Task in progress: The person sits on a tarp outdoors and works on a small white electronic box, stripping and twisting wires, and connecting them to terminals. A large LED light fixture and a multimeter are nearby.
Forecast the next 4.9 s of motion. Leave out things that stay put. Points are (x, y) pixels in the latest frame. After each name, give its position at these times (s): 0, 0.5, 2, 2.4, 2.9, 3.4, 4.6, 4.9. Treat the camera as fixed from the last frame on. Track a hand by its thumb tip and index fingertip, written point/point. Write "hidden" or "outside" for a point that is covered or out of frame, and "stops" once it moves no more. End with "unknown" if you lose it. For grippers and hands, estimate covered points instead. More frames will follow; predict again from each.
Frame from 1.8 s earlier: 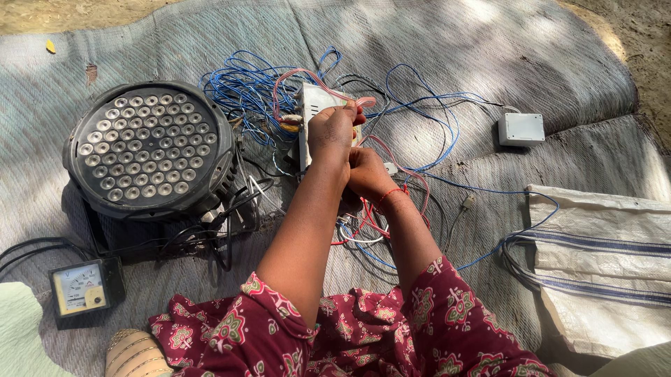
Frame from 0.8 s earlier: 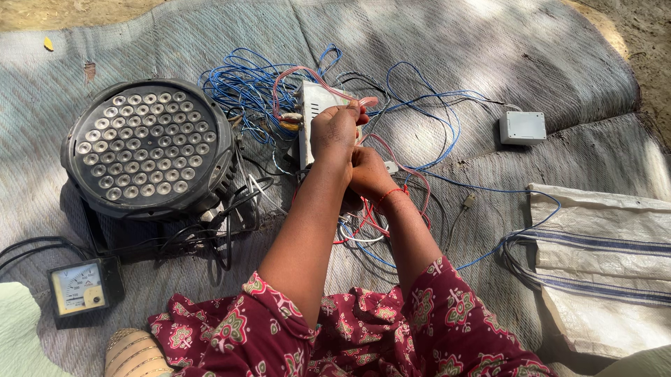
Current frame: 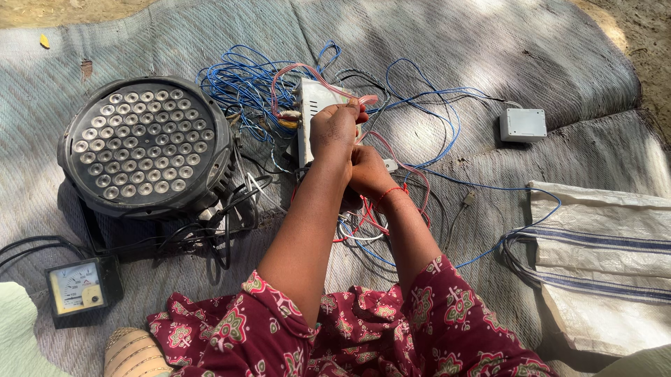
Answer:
pink ribbon wire: (351, 97) (351, 97) (351, 99) (350, 97) (351, 97) (356, 94) (371, 78) (371, 74)
dark cloth rag: (351, 200) (351, 199) (351, 201) (352, 202) (351, 201) (352, 199) (362, 189) (360, 191)
left hand: (355, 102)/(364, 109) (356, 99)/(365, 109) (353, 105)/(364, 112) (355, 105)/(365, 112) (354, 104)/(364, 111) (358, 100)/(365, 111) (360, 81)/(369, 88) (356, 85)/(366, 81)
right hand: (329, 166)/(335, 168) (329, 166)/(335, 167) (330, 172)/(338, 175) (330, 175)/(338, 174) (329, 169)/(338, 170) (331, 166)/(340, 163) (343, 163)/(344, 161) (349, 169)/(351, 168)

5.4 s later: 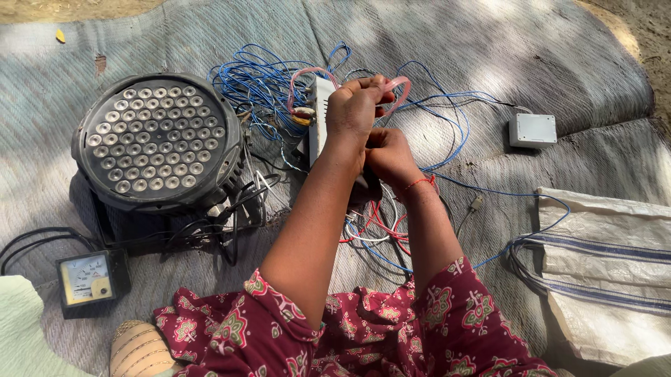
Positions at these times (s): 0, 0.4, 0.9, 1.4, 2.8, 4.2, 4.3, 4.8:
pink ribbon wire: (394, 83) (400, 82) (400, 36) (382, 19) (328, 40) (337, 63) (338, 64) (353, 69)
dark cloth rag: (367, 190) (369, 180) (385, 142) (419, 132) (424, 188) (366, 210) (368, 210) (369, 202)
black wire: hidden hidden hidden hidden (328, 127) (327, 155) (330, 152) (339, 141)
left hand: (380, 80)/(387, 85) (386, 77)/(395, 85) (372, 28)/(390, 27) (347, 15)/(362, 12) outside (296, 15)/outside (298, 20)/outside (310, 56)/(302, 35)
right hand: (354, 151)/(351, 145) (355, 146)/(352, 143) (405, 101)/(400, 106) (536, 71)/(526, 80) (509, 93)/(492, 107) (331, 139)/(331, 145) (337, 132)/(336, 140) (355, 116)/(349, 122)

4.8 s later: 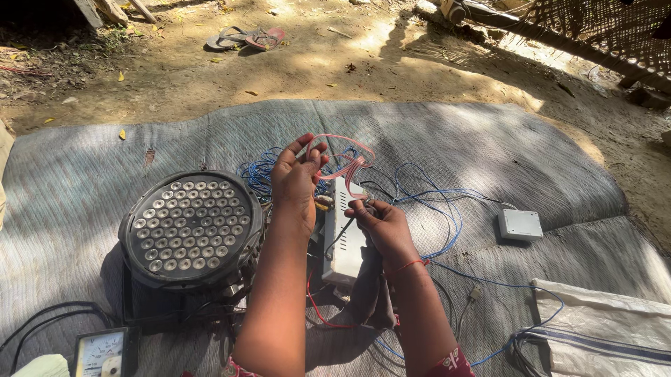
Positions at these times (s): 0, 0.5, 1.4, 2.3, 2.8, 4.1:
pink ribbon wire: (354, 163) (390, 187) (434, 176) (411, 162) (408, 164) (424, 160)
dark cloth rag: (370, 285) (370, 278) (412, 257) (398, 274) (394, 273) (386, 270)
black wire: (340, 232) (348, 225) (405, 185) (401, 180) (400, 187) (403, 195)
left hand: (317, 154)/(311, 137) (370, 185)/(377, 187) (404, 175)/(402, 191) (400, 172)/(403, 196) (404, 188)/(402, 213) (400, 202)/(399, 220)
right hand: (356, 202)/(351, 207) (373, 193)/(366, 199) (482, 174)/(473, 179) (398, 190)/(391, 184) (403, 182)/(391, 174) (407, 184)/(402, 170)

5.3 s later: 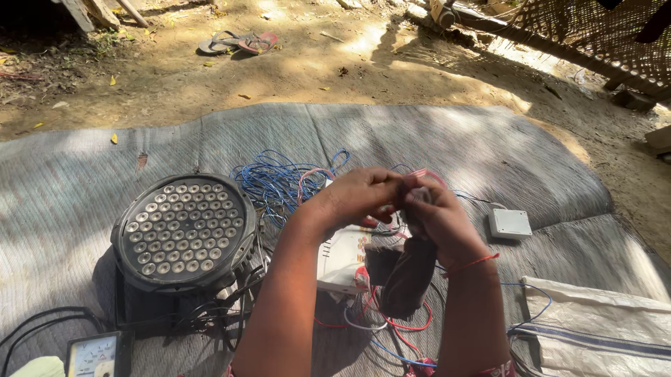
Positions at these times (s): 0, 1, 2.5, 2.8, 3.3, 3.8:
pink ribbon wire: (419, 174) (389, 177) (292, 205) stops
dark cloth rag: (407, 270) (395, 294) (410, 252) (401, 264) (403, 271) (404, 265)
black wire: (405, 188) (377, 186) (419, 170) (426, 160) (458, 153) (443, 168)
left hand: (414, 180)/(407, 195) (369, 185)/(380, 175) (418, 180)/(421, 160) (423, 153)/(431, 176) (400, 142)/(420, 156) (391, 152)/(408, 171)
right hand: (403, 197)/(396, 185) (386, 234)/(385, 228) (429, 163)/(428, 158) (415, 186)/(422, 175) (417, 191)/(421, 190) (424, 186)/(429, 182)

